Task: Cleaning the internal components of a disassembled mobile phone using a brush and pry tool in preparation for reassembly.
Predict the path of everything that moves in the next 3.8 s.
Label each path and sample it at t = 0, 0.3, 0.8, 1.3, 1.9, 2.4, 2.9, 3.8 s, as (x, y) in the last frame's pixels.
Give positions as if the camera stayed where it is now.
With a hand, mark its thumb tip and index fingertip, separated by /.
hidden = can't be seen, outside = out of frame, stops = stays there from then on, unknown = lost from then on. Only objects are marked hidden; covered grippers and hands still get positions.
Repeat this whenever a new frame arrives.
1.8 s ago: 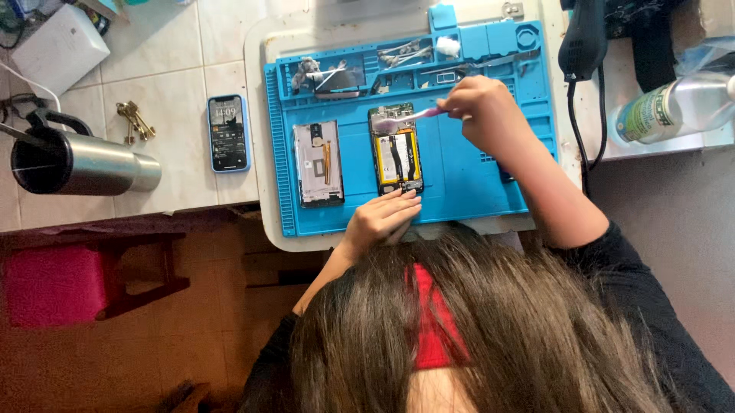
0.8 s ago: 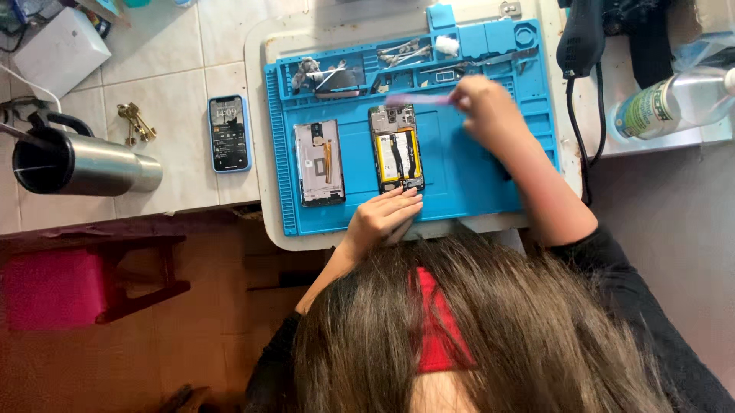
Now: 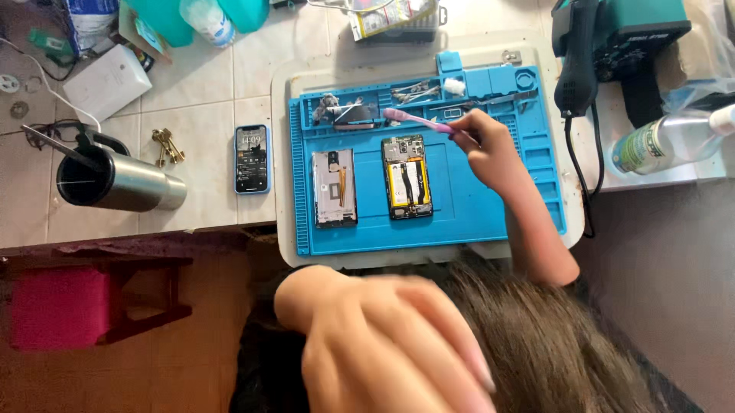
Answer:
pink toothbrush: (441, 127) (478, 134) (469, 142) (441, 146) (434, 131) (436, 131) (443, 137) (450, 149)
left hand: (391, 318)/(426, 336) (440, 285)/(469, 306) (401, 251)/(421, 277) outside/(519, 404) (426, 244)/(430, 241) stops
right hand: (456, 138)/(450, 126) (493, 148)/(487, 137) (483, 154)/(478, 144) (443, 152)/(437, 147) (449, 137)/(432, 134) (445, 139)/(432, 136) (463, 149)/(447, 143) (459, 155)/(451, 156)

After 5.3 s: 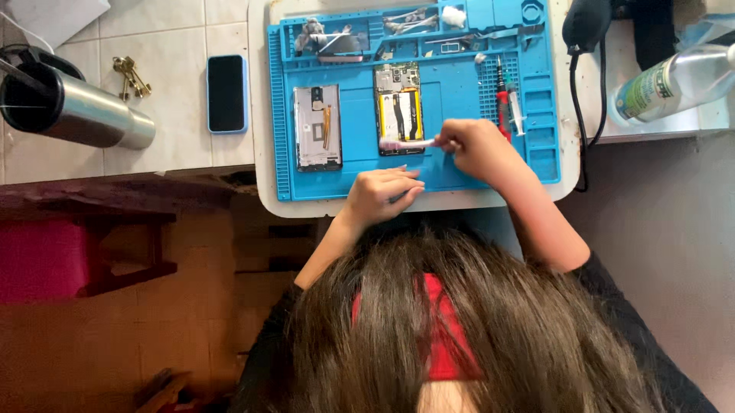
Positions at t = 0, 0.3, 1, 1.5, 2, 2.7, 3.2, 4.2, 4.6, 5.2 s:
pink toothbrush: (436, 142) (428, 88) (425, 68) (443, 110) (442, 139) (450, 142) (454, 116) (457, 77) (443, 153) (442, 131)
right hand: (454, 145)/(442, 148) (441, 94)/(438, 92) (446, 77)/(433, 71) (467, 109)/(450, 114) (474, 140)/(442, 140) (477, 145)/(450, 145) (465, 129)/(452, 120) (465, 99)/(445, 83) (448, 177)/(434, 158) (468, 154)/(436, 132)

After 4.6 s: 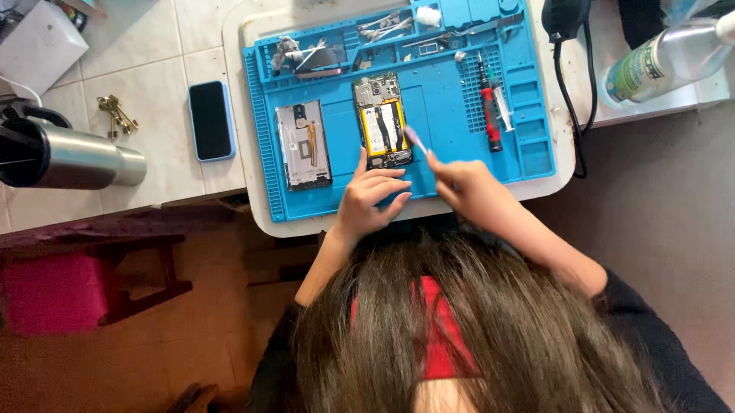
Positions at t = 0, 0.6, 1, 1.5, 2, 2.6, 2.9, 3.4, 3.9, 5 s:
pink toothbrush: (432, 158) (429, 136) (426, 129) (426, 166) (436, 144) (450, 151) (443, 148) (445, 140) (453, 136) (411, 156)
left hand: (410, 194)/(410, 187) (400, 190)/(403, 191) (361, 175)/(378, 185) (325, 164)/(352, 171) (323, 163)/(350, 167) (325, 165)/(351, 170) (328, 169)/(349, 174) (327, 171)/(349, 176) (329, 169)/(350, 174) (329, 166)/(353, 167)
right hand: (439, 182)/(423, 164) (458, 156)/(423, 138) (460, 140)/(421, 137) (467, 164)/(420, 172) (476, 145)/(434, 150) (495, 158)/(451, 159) (490, 152)/(435, 153) (491, 138)/(439, 143) (500, 133)/(447, 139) (448, 159)/(407, 163)

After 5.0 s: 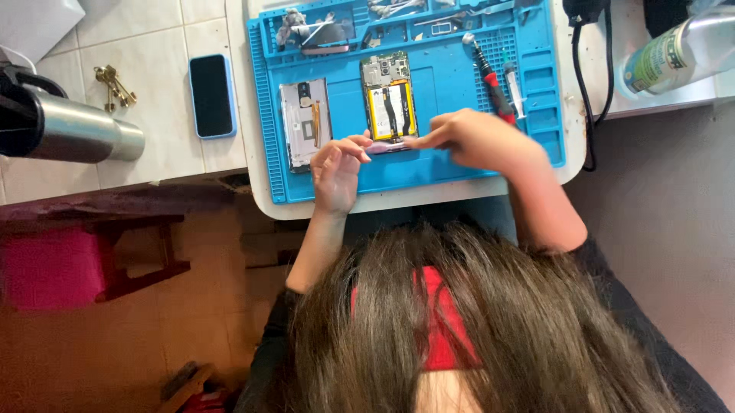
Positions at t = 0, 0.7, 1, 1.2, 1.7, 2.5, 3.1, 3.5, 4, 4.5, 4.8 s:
pink toothbrush: (418, 143) (420, 136) (422, 109) (432, 103) (422, 60) (415, 73) (416, 55) (428, 69) (430, 77) (445, 100) (420, 116)
left hand: (333, 150)/(358, 153) (351, 154)/(372, 165) (353, 156)/(371, 166) (352, 156)/(370, 166) (356, 153)/(370, 164) (366, 156)/(376, 166) (368, 159)/(378, 167) (377, 162)/(384, 168) (385, 162)/(389, 169) (408, 171)/(406, 174) (413, 166)/(413, 138)
right hand: (455, 148)/(413, 151) (449, 142)/(412, 146) (449, 118)/(411, 120) (467, 110)/(437, 119) (457, 76)/(413, 67) (446, 81)/(411, 82) (451, 71)/(408, 66) (463, 87)/(421, 76) (459, 106)/(418, 82) (450, 119)/(435, 99) (424, 136)/(412, 118)

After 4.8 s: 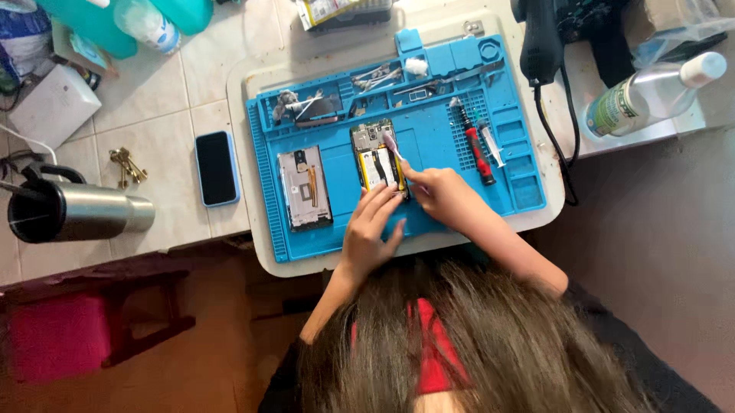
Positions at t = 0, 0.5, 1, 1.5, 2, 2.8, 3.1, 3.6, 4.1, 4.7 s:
pink toothbrush: (408, 171) (413, 170) (410, 155) (418, 176) (437, 211) (445, 191) (424, 194) (432, 196) (407, 172) (341, 193)
left hand: (405, 219)/(402, 194) (403, 216)/(404, 198) (403, 214)/(405, 201) (401, 215)/(407, 203) (402, 214)/(407, 198) (354, 201)/(360, 188) (366, 204)/(372, 186) (362, 206)/(358, 173) (358, 199)/(358, 186) (344, 179)/(334, 153)
right hand: (413, 189)/(400, 173) (417, 193)/(406, 164) (413, 174)/(404, 145) (425, 200)/(412, 172) (441, 234)/(428, 205) (461, 191)/(442, 193) (459, 196)/(414, 195) (452, 195)/(425, 200) (425, 201)/(402, 173) (399, 204)/(390, 173)

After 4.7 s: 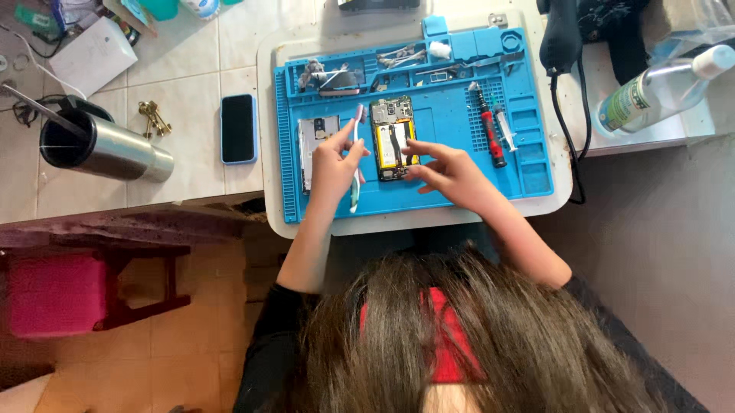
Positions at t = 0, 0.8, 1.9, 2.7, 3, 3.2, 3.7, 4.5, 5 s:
pink toothbrush: (356, 157) (421, 134) (448, 129) (438, 141) (426, 139) (424, 128) (419, 129) (432, 131) (427, 131)
left hand: (361, 143)/(354, 118) (368, 125)/(361, 109) (255, 131)/(219, 124) (255, 131)/(216, 123) (257, 128)/(213, 123) (275, 118)/(204, 102) (265, 127)/(225, 110) (258, 133)/(220, 127) (256, 131)/(218, 127)
right hand: (411, 171)/(406, 141) (413, 181)/(412, 140) (436, 176)/(434, 141) (431, 187)/(425, 159) (432, 175)/(419, 151) (442, 156)/(430, 122) (433, 148)/(415, 122) (447, 150)/(432, 120) (442, 152)/(426, 125)

